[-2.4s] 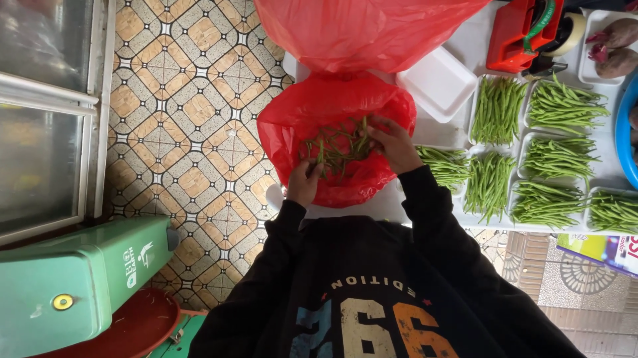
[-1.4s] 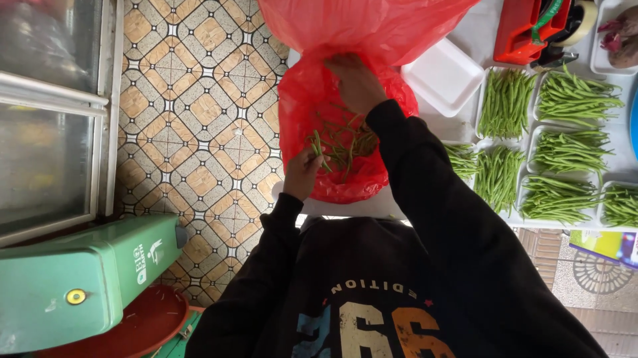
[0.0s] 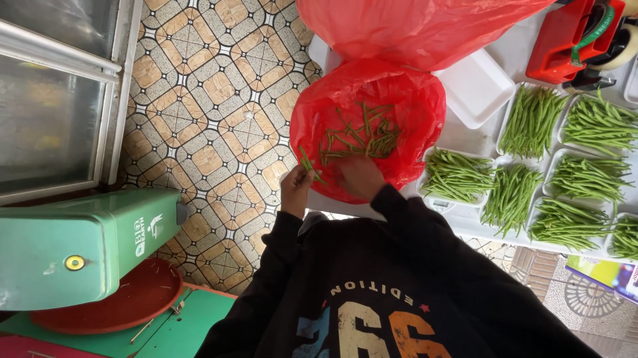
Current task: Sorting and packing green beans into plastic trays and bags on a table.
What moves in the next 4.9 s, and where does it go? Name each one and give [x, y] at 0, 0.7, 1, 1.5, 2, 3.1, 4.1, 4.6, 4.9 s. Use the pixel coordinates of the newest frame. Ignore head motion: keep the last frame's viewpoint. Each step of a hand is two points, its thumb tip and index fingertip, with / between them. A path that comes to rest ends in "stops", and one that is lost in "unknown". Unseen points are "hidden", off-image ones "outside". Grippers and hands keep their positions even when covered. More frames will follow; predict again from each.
small bunch of green beans: [309, 166] [307, 183] [306, 185] [313, 186] [308, 189] [304, 190] [297, 202] [288, 177] [391, 197]
green bean: hidden hidden hidden hidden hidden hidden hidden [427, 156] [471, 165]
left hand: [314, 172]/[315, 162] [310, 191]/[312, 179] [307, 194]/[310, 182] [314, 195]/[318, 182] [309, 198]/[313, 185] [304, 196]/[308, 185] [300, 204]/[303, 195] [293, 186]/[295, 177] [395, 205]/[398, 200]
right hand: [335, 174]/[336, 169] [382, 193]/[381, 196] [384, 166]/[395, 163] [382, 177]/[389, 177] [366, 184]/[366, 178] [358, 186]/[359, 170] [358, 142]/[355, 139] [450, 163]/[441, 158] [475, 167]/[473, 166]

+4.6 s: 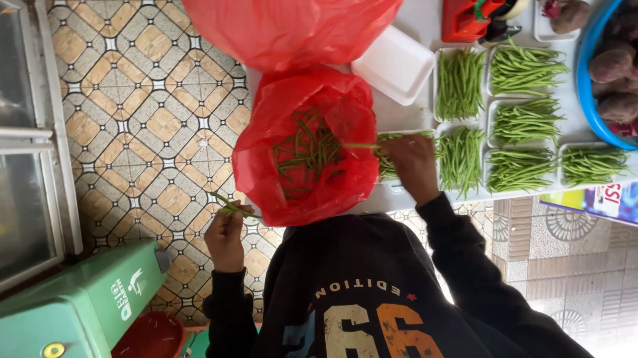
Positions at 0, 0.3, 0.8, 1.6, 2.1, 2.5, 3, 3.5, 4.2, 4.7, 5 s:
small bunch of green beans: [232, 206] [337, 197] [281, 182] [319, 187] [309, 193] [323, 183] [330, 183] [344, 185] [333, 187] [329, 195] [324, 196]
green bean: [363, 146] [411, 141] hidden hidden hidden hidden hidden hidden hidden hidden hidden
left hand: [239, 213]/[240, 203] [343, 204]/[346, 197] [289, 193]/[288, 188] [324, 194]/[325, 193] [313, 202]/[317, 201] [325, 193]/[329, 194] [334, 192]/[337, 190] [348, 191]/[347, 191] [339, 194]/[341, 187] [337, 202]/[338, 194] [333, 203]/[335, 195]
right hand: [386, 147]/[375, 144] [415, 142]/[413, 142] [416, 141]/[412, 141] [398, 123]/[396, 120] [409, 117]/[409, 115] [420, 157]/[413, 155] [411, 172]/[411, 164] [357, 199]/[358, 184] [419, 151]/[415, 150] [432, 134]/[432, 134] [444, 138]/[442, 140]

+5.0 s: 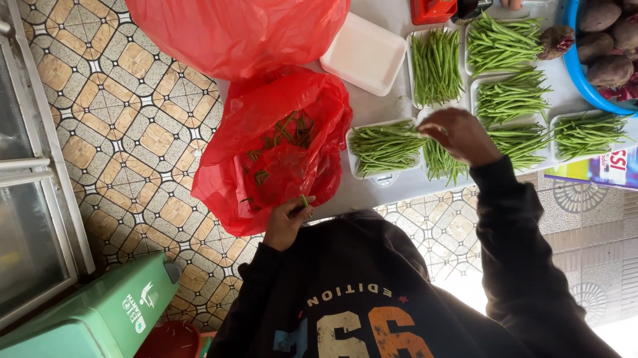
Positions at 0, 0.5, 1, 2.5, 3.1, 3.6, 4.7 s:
small bunch of green beans: [304, 202] [310, 199] [303, 201] [313, 199] [320, 190] [353, 171] hidden
left hand: [313, 208]/[316, 199] [319, 205]/[322, 199] [313, 207]/[316, 198] [324, 203]/[326, 199] [331, 197]/[330, 189] [328, 198]/[322, 179] [288, 173]/[272, 155]
right hand: [421, 130]/[419, 132] [421, 165]/[421, 164] [406, 150]/[409, 148] [398, 157]/[398, 157] [355, 180]/[351, 174] [356, 174]/[353, 169] [395, 168]/[394, 159]

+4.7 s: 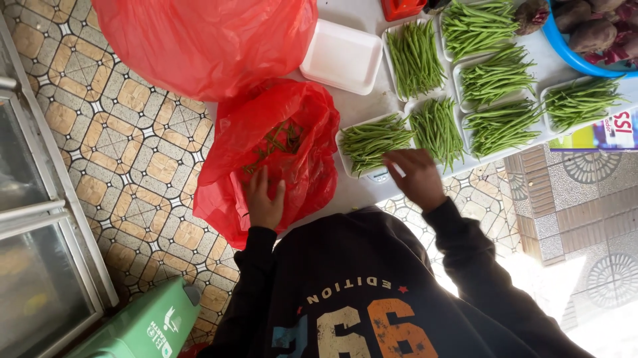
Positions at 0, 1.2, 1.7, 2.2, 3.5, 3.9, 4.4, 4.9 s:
green bean: hidden hidden hidden [264, 182] [372, 133] hidden hidden hidden
green bean: hidden hidden hidden hidden hidden hidden [251, 180] [320, 196]
left hand: [282, 182]/[264, 167] [280, 204]/[283, 198] [292, 226]/[295, 219] [274, 213]/[277, 207] [259, 199]/[254, 198] [247, 197]/[244, 188] [259, 191]/[255, 185] [322, 203]/[322, 195]
right hand: [385, 163]/[381, 155] [281, 182]/[283, 178] [261, 184]/[257, 180] [262, 189]/[259, 174] [371, 133]/[374, 131] [371, 135]/[373, 136] [412, 120]/[408, 124] [332, 206]/[327, 197]

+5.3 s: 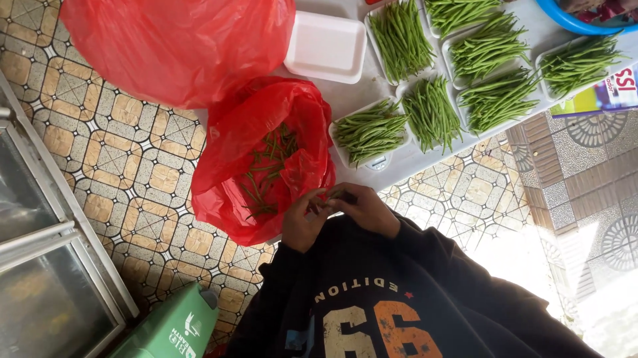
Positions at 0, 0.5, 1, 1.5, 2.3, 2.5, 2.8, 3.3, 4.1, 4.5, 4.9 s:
green bean: [329, 197] [329, 196] [357, 183] [368, 116] hidden hidden hidden hidden hidden hidden hidden
left hand: [332, 208]/[326, 189] [333, 209]/[324, 189] [316, 206]/[318, 192] [320, 202]/[320, 192] [314, 199]/[315, 191] [314, 199]/[315, 191] [312, 199]/[315, 190] [319, 194]/[322, 187] [294, 192]/[294, 186] [270, 160]/[263, 161] [248, 164]/[239, 159]
right hand: [326, 202]/[324, 195] [327, 198]/[325, 194] [360, 173]/[355, 162] [373, 116]/[373, 115] [364, 118]/[362, 120] [376, 109]/[372, 108] [425, 107]/[420, 104] [433, 180]/[429, 176] [405, 184]/[400, 180] [409, 177]/[406, 174] [413, 179]/[411, 176]

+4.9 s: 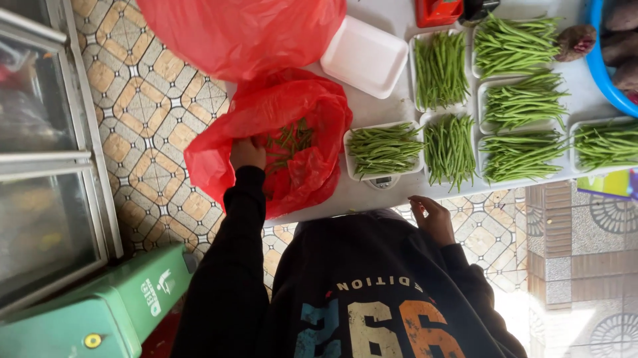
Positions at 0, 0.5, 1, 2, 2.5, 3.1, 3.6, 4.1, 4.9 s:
green bean: hidden hidden hidden [278, 198] [288, 202] [330, 188] [390, 153] hidden hidden
left hand: [258, 142]/[251, 135] [276, 127]/[279, 122] [266, 132]/[269, 128] [282, 198]/[287, 184] [282, 198]/[291, 185] [328, 205]/[328, 194] [306, 203]/[306, 190] [302, 197]/[301, 186] [308, 212]/[310, 197]
right hand: [412, 203]/[410, 199] [407, 207]/[406, 204] [403, 212]/[401, 209] [284, 197]/[278, 199] [296, 193]/[296, 197] [325, 188]/[327, 182] [394, 156]/[389, 156] [402, 162]/[399, 160] [379, 247]/[377, 245]

